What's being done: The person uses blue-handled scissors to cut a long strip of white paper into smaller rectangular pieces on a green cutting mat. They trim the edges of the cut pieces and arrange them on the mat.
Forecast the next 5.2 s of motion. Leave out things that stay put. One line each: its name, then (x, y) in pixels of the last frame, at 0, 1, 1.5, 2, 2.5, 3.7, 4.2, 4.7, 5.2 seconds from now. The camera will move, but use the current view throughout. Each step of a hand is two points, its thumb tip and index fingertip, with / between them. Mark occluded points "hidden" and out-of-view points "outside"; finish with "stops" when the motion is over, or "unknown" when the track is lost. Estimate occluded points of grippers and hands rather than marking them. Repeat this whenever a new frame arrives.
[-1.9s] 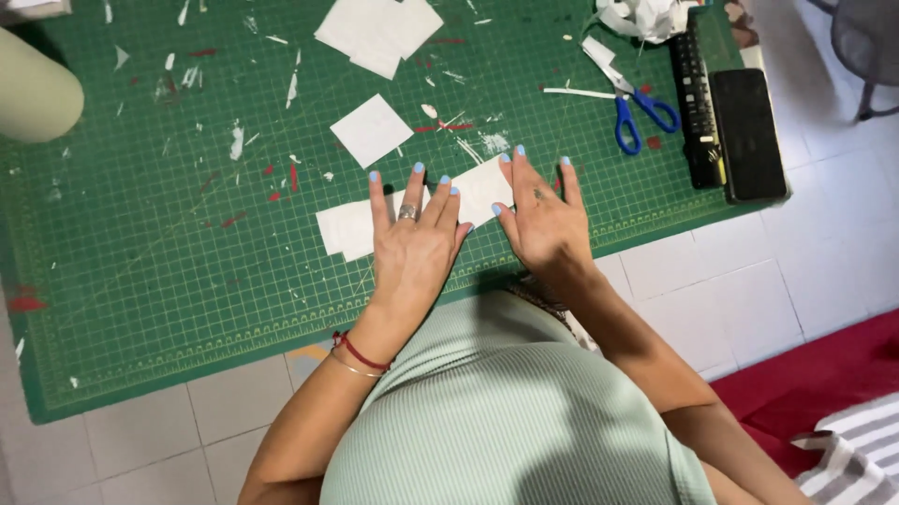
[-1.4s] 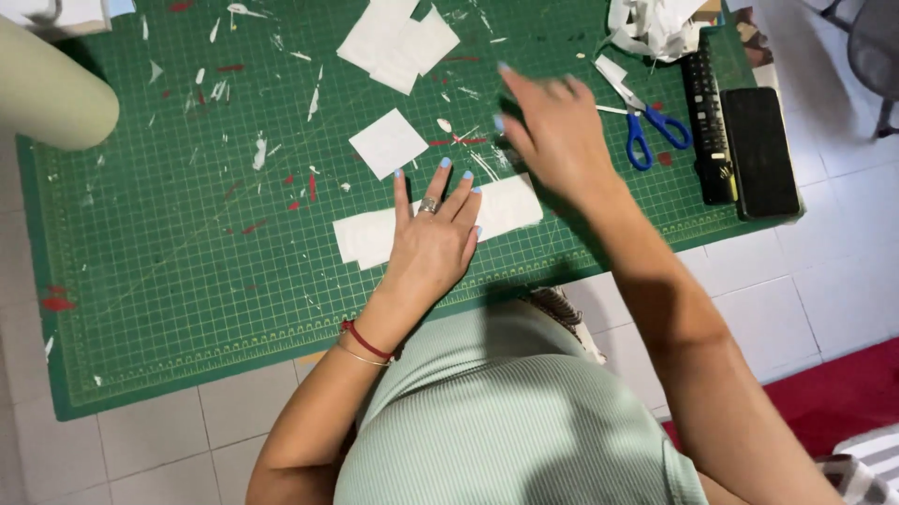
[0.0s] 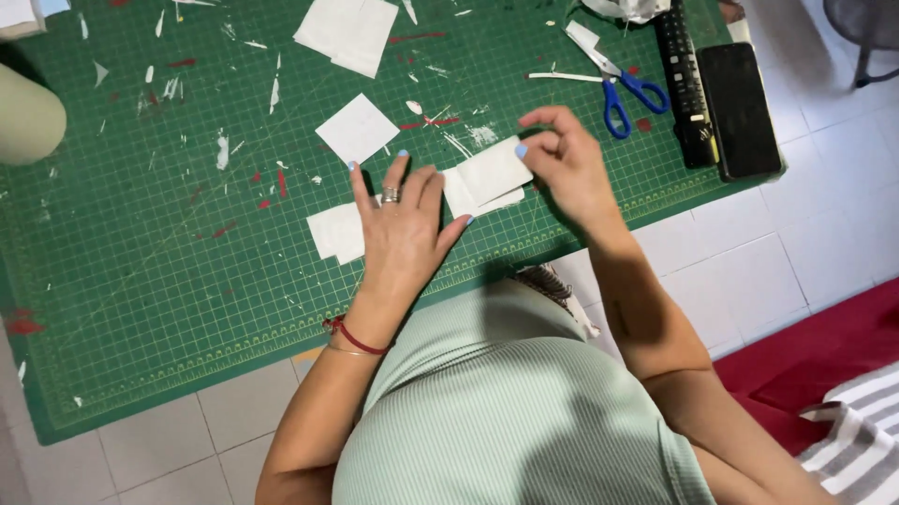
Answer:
short white paper rectangle: (494, 171) (486, 182) (492, 183) (490, 182) (492, 192) (489, 186) (487, 187) stops
left hand: (467, 216)/(441, 178) (480, 224)/(481, 205) (472, 219)/(476, 206) (472, 223)/(476, 206) (488, 182)/(504, 158) (491, 197)/(501, 159) (489, 199)/(503, 153) (445, 197)/(466, 179) (449, 209)/(468, 182)
right hand: (521, 153)/(519, 121) (508, 201)/(489, 179) (502, 169)/(506, 162) (507, 202)/(506, 166) (511, 204)/(497, 183) (498, 222)/(496, 199) (494, 221)/(490, 197) (476, 213)/(465, 184) (481, 232)/(481, 204)

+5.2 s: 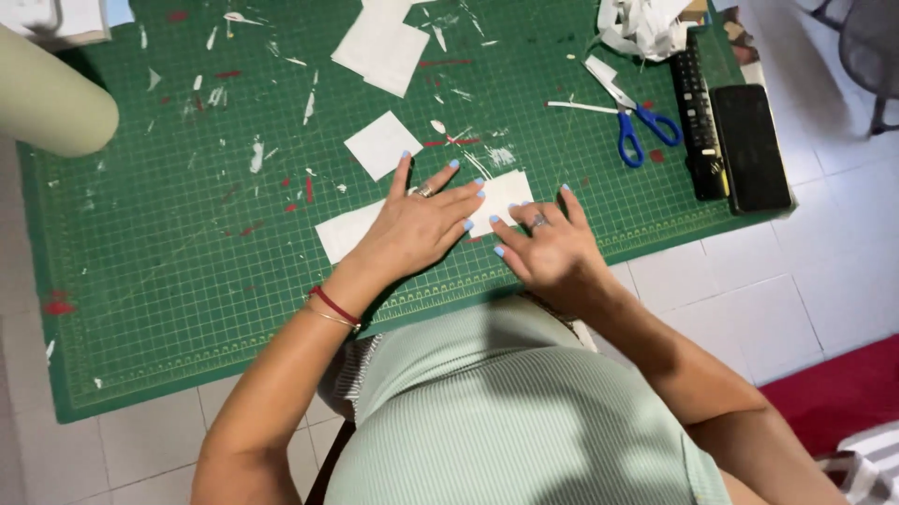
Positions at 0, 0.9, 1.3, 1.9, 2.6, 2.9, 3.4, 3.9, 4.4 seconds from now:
long white paper rectangle: (365, 38) (382, 21) outside (459, 108) (458, 111) (462, 111) (464, 110) (461, 115) (456, 114)
narrow white paper rectangle: (398, 62) (390, 53) (356, 54) (340, 54) stops
white paper square: (384, 144) hidden hidden (316, 150) (331, 145) stops
left hand: (466, 226)/(485, 202) (440, 142)/(429, 94) (410, 122)/(389, 81) (396, 109)/(404, 89) (414, 130)/(427, 108) (427, 124)/(447, 122) (428, 129)/(446, 125) (427, 132)/(444, 126) (442, 138)/(445, 122)
right hand: (495, 249)/(496, 223) outside outside (510, 88)/(513, 88) (466, 147)/(443, 139) (466, 154)/(449, 149) (475, 156)/(451, 153) (495, 172)/(472, 166) (485, 139)/(475, 117)

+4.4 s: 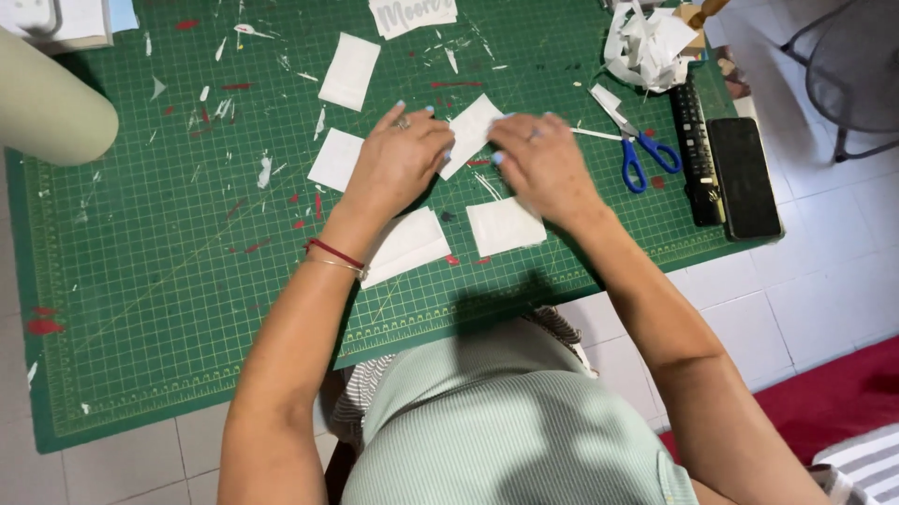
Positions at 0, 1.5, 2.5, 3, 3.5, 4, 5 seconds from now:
left hand: (448, 155)/(451, 140) (448, 156)/(447, 151) (469, 114)/(484, 97) (468, 114)/(484, 99) (454, 161)/(450, 142) (456, 173)/(454, 150) (458, 175)/(455, 152)
right hand: (493, 159)/(483, 137) (507, 128)/(493, 105) (501, 136)/(498, 114) (489, 149)/(483, 109) (472, 159)/(466, 132) (466, 165)/(472, 133) (463, 152)/(469, 120)

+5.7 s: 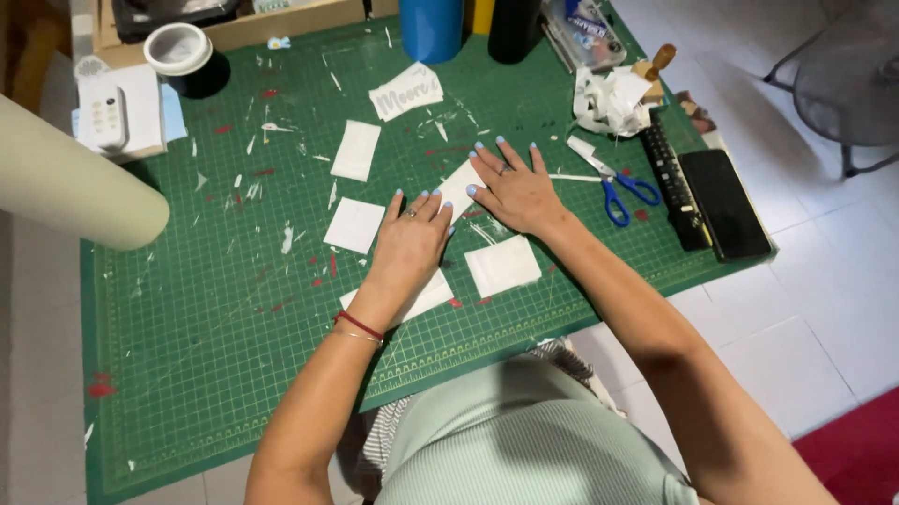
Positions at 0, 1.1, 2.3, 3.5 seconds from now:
left hand: (451, 226)/(450, 205) (439, 224)/(445, 211) (442, 225)/(439, 205) (439, 226)/(425, 198)
right hand: (468, 190)/(474, 160) (472, 165)/(470, 155) (468, 167)/(466, 156) (486, 162)/(488, 159)

